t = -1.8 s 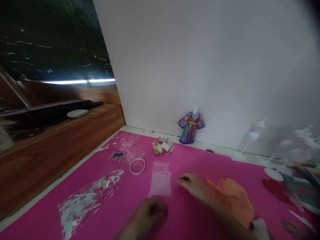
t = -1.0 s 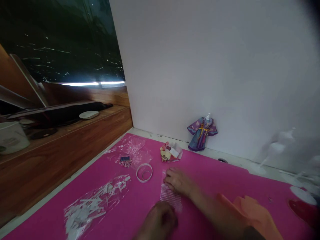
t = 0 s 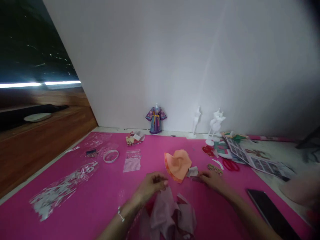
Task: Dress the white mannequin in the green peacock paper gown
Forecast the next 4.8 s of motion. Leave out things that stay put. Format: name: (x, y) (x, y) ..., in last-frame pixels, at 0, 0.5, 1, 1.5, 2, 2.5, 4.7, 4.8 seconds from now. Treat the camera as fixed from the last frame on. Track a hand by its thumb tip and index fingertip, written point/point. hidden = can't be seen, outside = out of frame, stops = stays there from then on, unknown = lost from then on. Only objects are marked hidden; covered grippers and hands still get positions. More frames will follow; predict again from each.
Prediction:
red patterned paper gown with pale pink backing: (169, 215) (169, 220) (157, 188) (158, 200) (170, 190) (182, 219) (152, 212) (154, 212)
left hand: (169, 184)/(167, 183) (164, 207)/(163, 208) (152, 161)/(150, 166) (158, 166)/(153, 174) (152, 182)/(148, 184) (155, 206)/(159, 210) (130, 217)/(130, 221) (130, 206)/(129, 211)
right hand: (197, 179)/(199, 184) (185, 204)/(182, 196) (180, 164)/(177, 165) (173, 183)/(175, 191) (195, 175)/(193, 179) (212, 180)/(206, 180) outside/(169, 230) (168, 237)/(165, 224)

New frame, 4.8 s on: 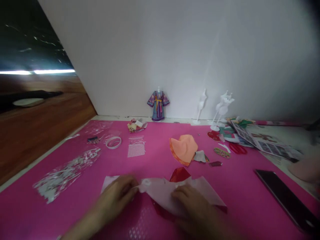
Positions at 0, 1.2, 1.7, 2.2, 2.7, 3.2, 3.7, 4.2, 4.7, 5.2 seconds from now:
red patterned paper gown with pale pink backing: (162, 192) (167, 189) (167, 193) (172, 198) (159, 195) (158, 195) (158, 191) (175, 195) (178, 180) (179, 181)
right hand: (178, 214)/(173, 203) (190, 209)/(192, 210) unknown

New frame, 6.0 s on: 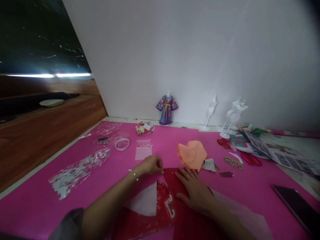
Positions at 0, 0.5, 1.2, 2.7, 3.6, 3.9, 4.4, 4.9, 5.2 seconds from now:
red patterned paper gown with pale pink backing: (178, 203) (178, 206) (165, 210) (181, 206) (174, 201) stops
left hand: (164, 171)/(160, 170) (144, 208)/(145, 212) (137, 204)/(138, 208) (168, 210)/(170, 207) (165, 185)/(166, 186) (163, 186)/(166, 186) (163, 186)/(167, 185) (163, 187)/(167, 188) (164, 187)/(168, 189)
right hand: (178, 194)/(175, 174) (178, 195)/(176, 173) (175, 211)/(167, 210) (194, 185)/(190, 189) (176, 181)/(175, 183) (175, 181)/(175, 183) (176, 183)/(173, 184) (174, 182)/(174, 187) (175, 183)/(175, 187)

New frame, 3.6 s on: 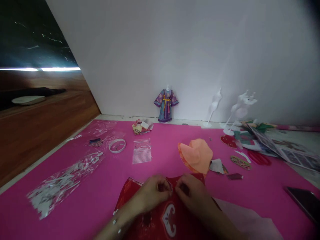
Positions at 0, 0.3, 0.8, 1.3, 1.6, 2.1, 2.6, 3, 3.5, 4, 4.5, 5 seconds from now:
red patterned paper gown with pale pink backing: (179, 215) (175, 207) (174, 203) (173, 204) stops
left hand: (167, 195)/(169, 195) (166, 196)/(169, 195) (165, 195)/(170, 195) (166, 197)/(171, 198) (167, 197)/(172, 199) (166, 196)/(171, 197) (167, 196)/(171, 197) (167, 195)/(172, 198) (168, 197)/(174, 200) stops
right hand: (180, 189)/(179, 192) (179, 188)/(179, 191) (181, 191)/(178, 193) (178, 191)/(179, 198) (180, 192)/(179, 197) (180, 191)/(178, 196) (179, 191)/(177, 197) (179, 192)/(178, 198) (181, 194)/(180, 198) (181, 193)/(179, 198) (180, 192)/(177, 197) (183, 195)/(181, 198)

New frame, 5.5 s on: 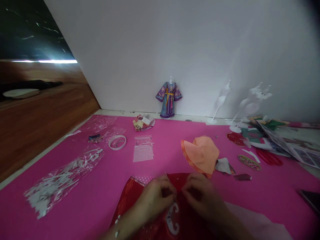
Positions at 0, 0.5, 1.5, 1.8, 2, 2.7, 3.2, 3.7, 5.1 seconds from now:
red patterned paper gown with pale pink backing: (183, 217) (180, 222) (186, 213) (190, 208) (181, 216) (181, 216) (181, 216) (181, 216) hidden
left hand: (171, 198)/(176, 200) (170, 202)/(176, 206) (175, 195)/(174, 199) (170, 193)/(168, 195) (171, 185)/(168, 177) (178, 194)/(179, 191) (178, 191)/(176, 191) (174, 186)/(172, 184) (138, 167)/(142, 165)
right hand: (186, 191)/(184, 196) (185, 196)/(184, 203) (193, 183)/(194, 184) (210, 169)/(210, 171) (201, 175)/(203, 179) (182, 191)/(186, 194) (181, 191)/(183, 196) (177, 194)/(177, 192) unknown

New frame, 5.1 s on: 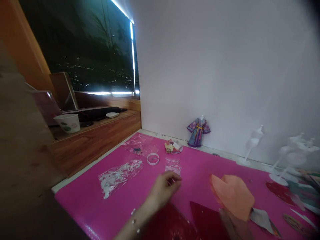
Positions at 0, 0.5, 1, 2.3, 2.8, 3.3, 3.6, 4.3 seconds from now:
red patterned paper gown with pale pink backing: hidden (194, 231) (189, 237) outside outside outside outside outside
clear plastic bag of white paper strips: (118, 177) (108, 180) (160, 195) (135, 168) (139, 170) stops
left hand: (178, 179)/(179, 179) (137, 165)/(133, 165) (152, 187)/(151, 193) (155, 180)/(152, 174) (178, 233)/(188, 213) (184, 237)/(192, 214) (173, 212)/(178, 205) (154, 237)/outside

